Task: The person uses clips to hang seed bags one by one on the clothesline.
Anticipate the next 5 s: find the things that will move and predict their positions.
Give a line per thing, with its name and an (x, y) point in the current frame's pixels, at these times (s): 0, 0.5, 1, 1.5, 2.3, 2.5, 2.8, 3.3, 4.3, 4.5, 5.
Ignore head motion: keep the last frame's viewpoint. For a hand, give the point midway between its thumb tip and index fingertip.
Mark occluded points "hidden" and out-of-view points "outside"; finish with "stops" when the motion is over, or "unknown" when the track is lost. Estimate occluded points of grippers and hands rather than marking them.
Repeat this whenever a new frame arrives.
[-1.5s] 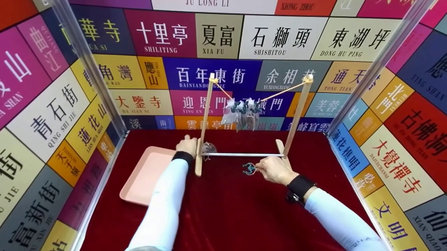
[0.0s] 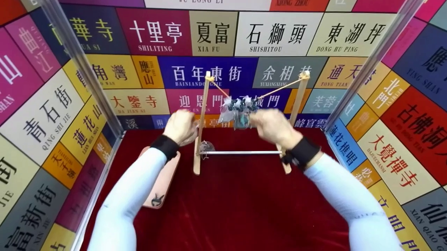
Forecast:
teal clip: (242, 121) (231, 97) (226, 98) (224, 103) stops
clear seed bag: (192, 132) (218, 112) (220, 115) stops
teal clip: (158, 200) (158, 200) (158, 200) (158, 200) (158, 200) (158, 200) (162, 195) (159, 185) (216, 156) (225, 157) (230, 162)
left hand: (198, 120) (221, 94) (225, 91) (224, 98) (166, 166) (163, 191) (162, 192) (163, 185) (224, 157) (232, 158) (229, 155)
right hand: (258, 120) (244, 94) (241, 95) (240, 106) (262, 138) (262, 144) (262, 151) (259, 156) (236, 157) (236, 158) (242, 160)

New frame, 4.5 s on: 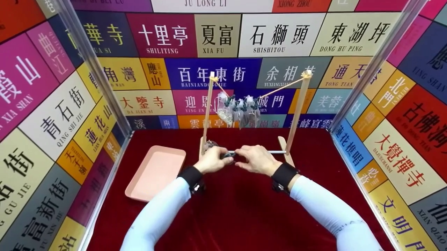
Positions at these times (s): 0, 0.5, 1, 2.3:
teal clip: (228, 155) (233, 159) (242, 155) (277, 143)
clear seed bag: (211, 145) (211, 145) (211, 145) (258, 140)
left hand: (235, 157) (233, 153) (211, 147) (262, 126)
right hand: (239, 156) (245, 158) (256, 156) (291, 144)

